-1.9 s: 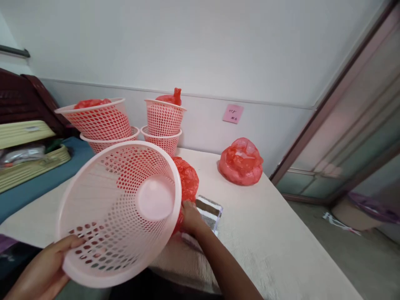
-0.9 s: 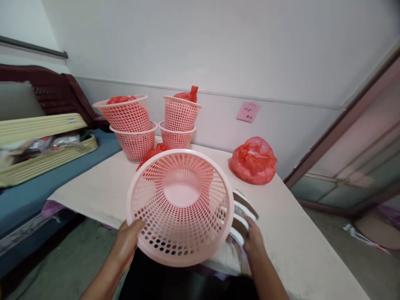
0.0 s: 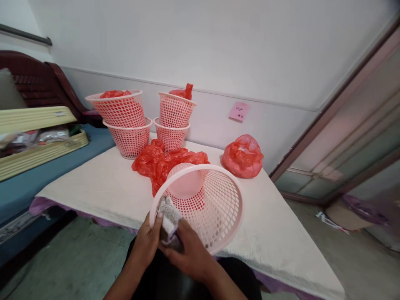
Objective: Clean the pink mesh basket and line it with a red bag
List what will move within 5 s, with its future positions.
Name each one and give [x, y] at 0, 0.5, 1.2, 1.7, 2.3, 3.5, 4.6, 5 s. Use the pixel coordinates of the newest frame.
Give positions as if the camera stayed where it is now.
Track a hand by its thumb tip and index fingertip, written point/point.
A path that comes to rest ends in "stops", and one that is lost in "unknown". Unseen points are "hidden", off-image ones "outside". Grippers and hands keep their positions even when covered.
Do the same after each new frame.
pink mesh basket: [197, 206] [203, 204] [209, 212] [209, 211] [221, 203] [216, 220] [225, 228] [231, 223]
brown and white striped cloth: [169, 222] [178, 216] [189, 209] [190, 222] [196, 214] [216, 209] [199, 230] [202, 234]
left hand: [161, 212]/[163, 208] [169, 209]/[171, 204] [176, 234]/[176, 240] [171, 215]/[167, 224] [186, 222]/[183, 229] [179, 214]/[176, 218] [195, 192]/[190, 194] [206, 185]/[201, 189]
right hand: [171, 249]/[169, 224] [180, 245]/[174, 220] [199, 215]/[194, 205] [201, 235]/[198, 233] [194, 240]/[193, 219] [229, 217]/[224, 213] [215, 245]/[209, 239] [205, 281]/[195, 244]

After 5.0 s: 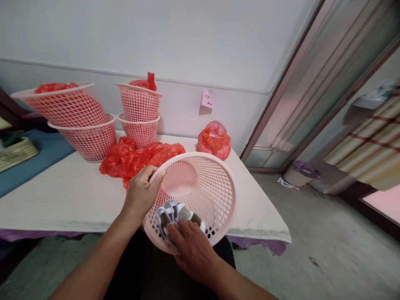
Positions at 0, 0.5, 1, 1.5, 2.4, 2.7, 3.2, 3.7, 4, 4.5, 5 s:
pink mesh basket: [189, 201] [198, 211] [191, 215] [192, 208] [189, 220] [191, 213] [199, 202] [192, 215] [190, 212] [187, 210] [200, 213]
brown and white striped cloth: [177, 218] [171, 211] [191, 206] [179, 221] [199, 203] [178, 224] [171, 207] [211, 198] [207, 195] [189, 207] [174, 201]
left hand: [164, 172]/[161, 177] [156, 214]/[155, 216] [153, 195]/[152, 194] [160, 187]/[158, 189] [154, 198]/[153, 194] [159, 186]/[157, 184] [161, 206]/[159, 202] [158, 199]/[155, 189] [155, 197]/[153, 189] [150, 198]/[150, 194] [157, 210]/[159, 204]
right hand: [177, 256]/[166, 228] [173, 231]/[165, 220] [198, 220]/[191, 214] [179, 260]/[168, 237] [205, 212]/[200, 209] [172, 272]/[172, 248] [163, 237]/[162, 218] [220, 204]/[216, 201] [217, 206]/[212, 203] [196, 205]/[192, 198] [182, 189]/[185, 182]

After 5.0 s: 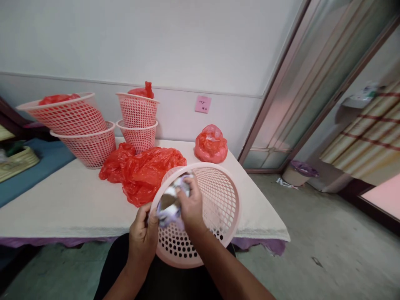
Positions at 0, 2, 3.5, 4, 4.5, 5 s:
pink mesh basket: [196, 212] [189, 225] [180, 227] [182, 227] [183, 224] [171, 228]
brown and white striped cloth: [172, 202] hidden [196, 203] [236, 220] [232, 223] [202, 214]
left hand: [155, 211]/[158, 205] [149, 228]/[152, 216] [148, 239]/[153, 225] [145, 242]/[148, 226] [145, 248]/[147, 232] [137, 254]/[140, 228]

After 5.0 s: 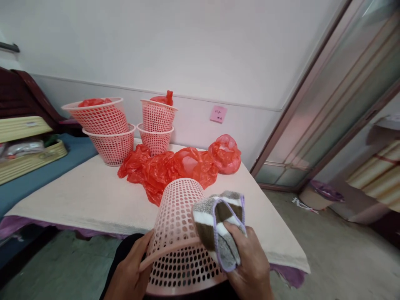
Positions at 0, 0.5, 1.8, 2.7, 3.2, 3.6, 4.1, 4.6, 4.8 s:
pink mesh basket: [184, 235] [173, 229] [163, 225] [157, 233] [158, 235] [159, 230] [156, 211] [158, 198] [169, 208]
brown and white striped cloth: [220, 225] [229, 242] [219, 238] [219, 236] [223, 238] [207, 234] [197, 228] [170, 217] [201, 203]
left hand: [151, 255]/[155, 230] [135, 247]/[131, 233] [117, 240]/[119, 233] [123, 241]/[126, 235] [129, 246]/[129, 239] [156, 260]/[159, 259] [140, 243]/[128, 234] [154, 236]/[157, 231] [145, 230]/[148, 227]
right hand: [221, 246]/[226, 224] [227, 242]/[234, 230] [215, 245]/[225, 230] [217, 248]/[220, 222] [224, 245]/[221, 225] [202, 249]/[200, 244] [194, 241]/[196, 231] [165, 245]/[168, 220] [203, 217]/[201, 211]

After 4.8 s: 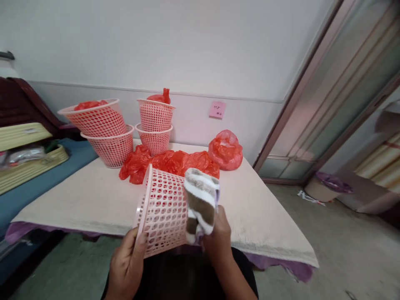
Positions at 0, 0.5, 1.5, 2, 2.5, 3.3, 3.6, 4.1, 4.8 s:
pink mesh basket: [169, 208] [176, 196] [173, 200] [176, 204] [176, 209] [174, 219] [175, 219] [175, 208] [171, 212]
brown and white striped cloth: [201, 203] [198, 211] [190, 233] [208, 218] [198, 210] [209, 218] [204, 232] [196, 235] [218, 220]
left hand: [144, 233]/[149, 229] [158, 209]/[159, 205] [172, 192]/[178, 192] [184, 258]/[189, 234] [177, 250]/[177, 233] [161, 198]/[164, 194] [165, 190]/[171, 185] [175, 186]/[181, 183] [172, 270]/[183, 254]

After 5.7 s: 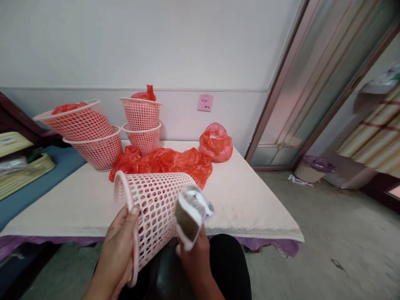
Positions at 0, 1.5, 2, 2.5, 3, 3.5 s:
pink mesh basket: [152, 215] [157, 205] [157, 206] [155, 204] [160, 198] [161, 199]
brown and white striped cloth: [192, 215] hidden [189, 221] [175, 242] [194, 223] [202, 215]
left hand: [144, 204]/[145, 197] [158, 259]/[167, 242] [156, 215]/[157, 205] [150, 201]/[153, 198] [165, 218]/[178, 204] [165, 249]/[174, 233]

